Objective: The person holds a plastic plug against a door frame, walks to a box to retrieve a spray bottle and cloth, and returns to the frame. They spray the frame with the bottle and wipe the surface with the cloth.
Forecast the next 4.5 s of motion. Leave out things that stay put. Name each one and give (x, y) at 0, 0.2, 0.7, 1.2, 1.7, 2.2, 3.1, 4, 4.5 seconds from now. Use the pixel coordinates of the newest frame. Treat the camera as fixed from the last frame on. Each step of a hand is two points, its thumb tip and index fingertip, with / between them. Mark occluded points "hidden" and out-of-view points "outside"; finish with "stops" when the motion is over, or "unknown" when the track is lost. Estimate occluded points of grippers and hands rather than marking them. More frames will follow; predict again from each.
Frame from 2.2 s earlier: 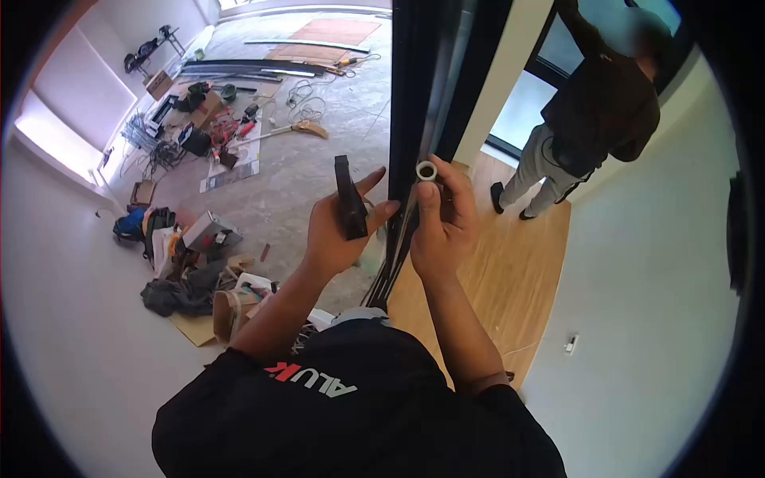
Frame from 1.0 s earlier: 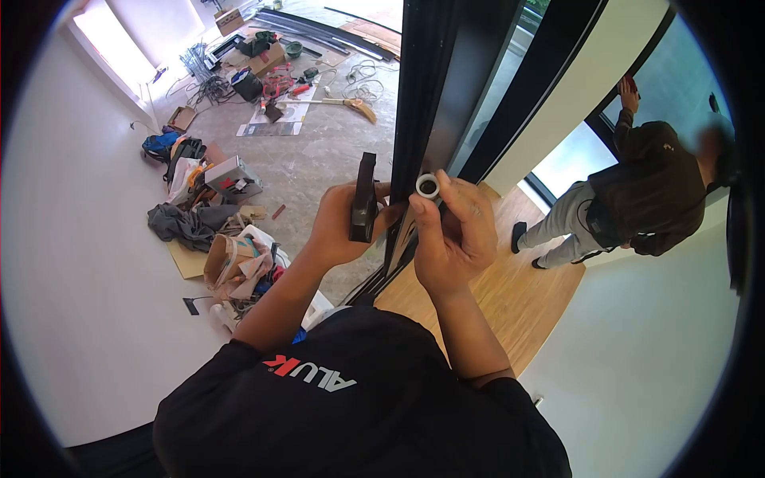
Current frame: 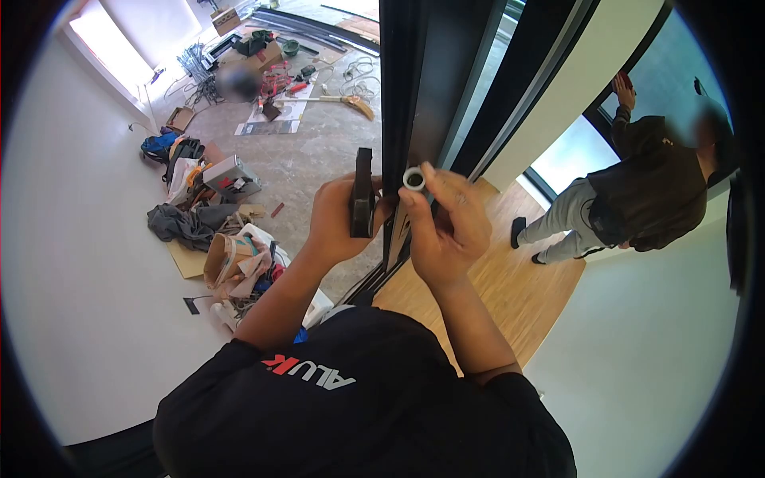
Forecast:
gray plastic tube plug: (414, 179) (417, 173) (407, 185) (409, 185) (438, 188) (431, 133) (432, 124) (474, 129) (468, 133)
right hand: (405, 193)/(422, 169) (407, 186)/(427, 162) (400, 196)/(416, 176) (400, 194)/(418, 175) (423, 199)/(440, 173) (421, 147)/(445, 114) (421, 143)/(446, 102) (435, 127)/(461, 98) (426, 126)/(446, 95)

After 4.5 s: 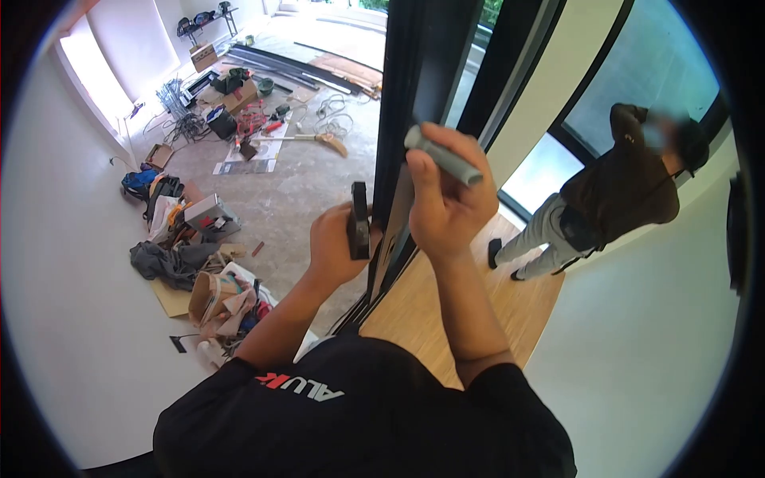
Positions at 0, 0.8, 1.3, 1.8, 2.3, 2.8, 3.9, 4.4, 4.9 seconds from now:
gray plastic tube plug: (443, 157) (440, 157) (428, 194) (435, 177) (436, 174) (436, 169) (417, 151) stops
right hand: (412, 154)/(425, 129) (405, 154)/(424, 126) (400, 180)/(415, 155) (407, 170)/(421, 148) (407, 168)/(426, 147) (406, 163)/(424, 145) (403, 168)/(428, 145) stops

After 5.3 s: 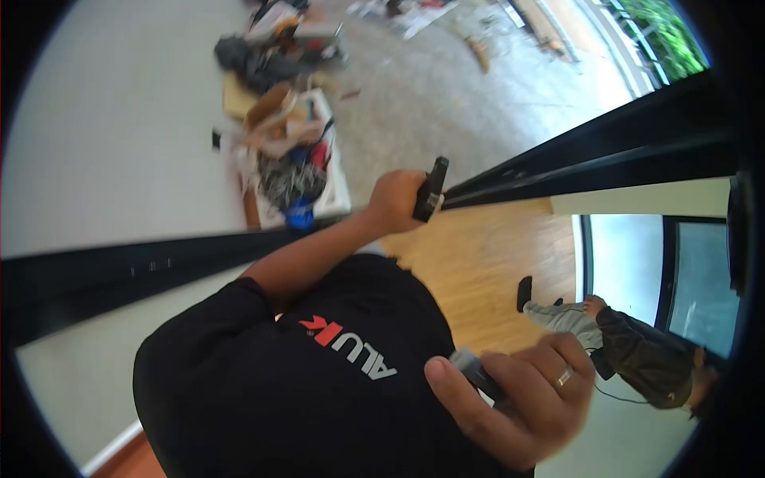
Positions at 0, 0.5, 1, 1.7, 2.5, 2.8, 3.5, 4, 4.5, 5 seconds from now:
spray bottle with black trigger head: (430, 191) (293, 252) (264, 232) (288, 153) (324, 44) outside outside outside outside outside
gray plastic tube plug: (476, 373) (361, 385) (410, 210) (441, 75) (452, 14) outside outside outside outside outside
left hand: (435, 200)/(434, 189) (304, 252)/(301, 247) (274, 228)/(272, 226) (295, 145)/(290, 152) (333, 43)/(329, 48) outside outside outside outside outside
right hand: (469, 376)/(443, 357) (373, 397)/(334, 387) (408, 209)/(410, 207) (473, 109)/(473, 114) (449, 11)/(453, 16) (458, 9)/(458, 14) outside outside outside outside

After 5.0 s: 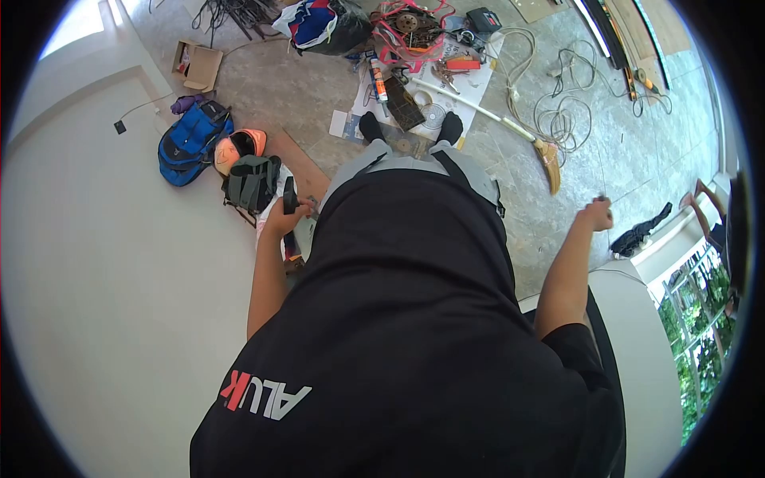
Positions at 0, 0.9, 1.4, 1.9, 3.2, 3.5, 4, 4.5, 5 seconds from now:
spray bottle with black trigger head: (290, 198) (301, 221) (291, 213) (303, 227) (307, 221) (307, 218) (314, 222) (316, 236) (281, 237)
gray plastic tube plug: (601, 201) (533, 174) (512, 175) (522, 183) hidden hidden hidden hidden hidden
left hand: (307, 209)/(310, 207) (319, 229)/(323, 226) (313, 221)/(314, 216) (324, 232)/(326, 229) (324, 228)/(326, 224) (326, 224)/(329, 220) (333, 228)/(333, 223) (334, 234)/(335, 232) (290, 231)/(293, 229)
right hand: (607, 197)/(606, 204) (526, 171)/(526, 166) (506, 163)/(513, 162) (513, 179)/(522, 178) (510, 160)/(516, 170) (519, 165)/(520, 174) (529, 159)/(528, 171) (515, 101)/(522, 117) (376, 43)/(398, 54)

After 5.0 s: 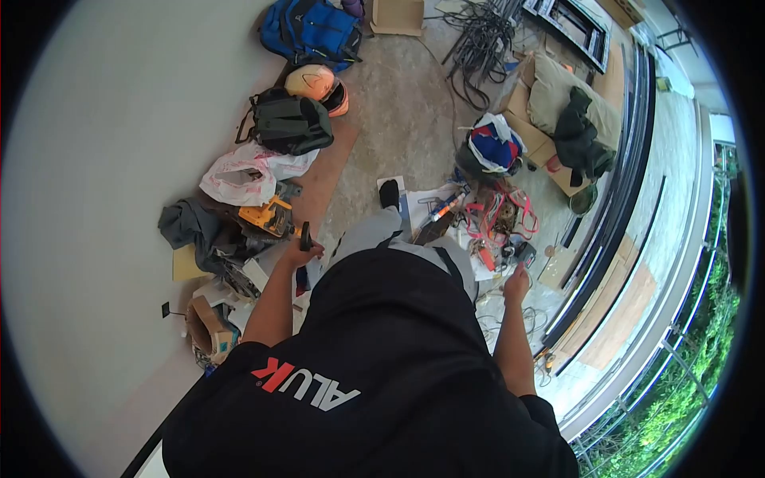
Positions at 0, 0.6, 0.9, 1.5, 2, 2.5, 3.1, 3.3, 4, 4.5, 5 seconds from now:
spray bottle with black trigger head: (305, 240) (281, 212) (301, 151) outside outside outside outside outside outside outside outside
left hand: (320, 249)/(321, 248) (295, 216)/(296, 217) (312, 160)/(314, 164) outside outside outside outside outside outside stops
right hand: (520, 262)/(512, 272) (504, 131)/(512, 149) (501, 103)/(501, 107) outside unknown

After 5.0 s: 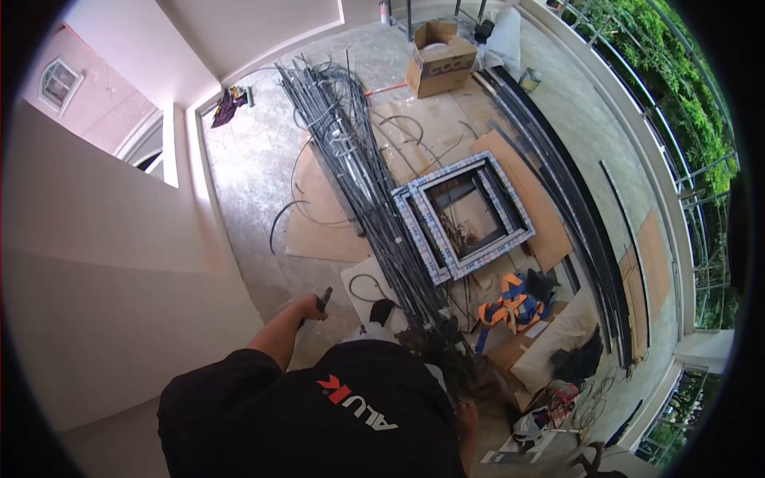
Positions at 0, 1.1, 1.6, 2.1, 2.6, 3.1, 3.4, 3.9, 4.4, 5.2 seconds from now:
spray bottle with black trigger head: (323, 302) (346, 296) (416, 334) (499, 374) (535, 441) (540, 476) outside outside outside outside
left hand: (325, 319)/(318, 316) (347, 311)/(342, 308) (418, 347)/(413, 346) (487, 382)/(486, 380) (525, 447)/(528, 441) (531, 477)/(531, 476) outside outside outside outside
right hand: (459, 407)/(459, 407) (457, 430)/(454, 433) (441, 458)/(437, 459) outside outside outside outside outside outside outside

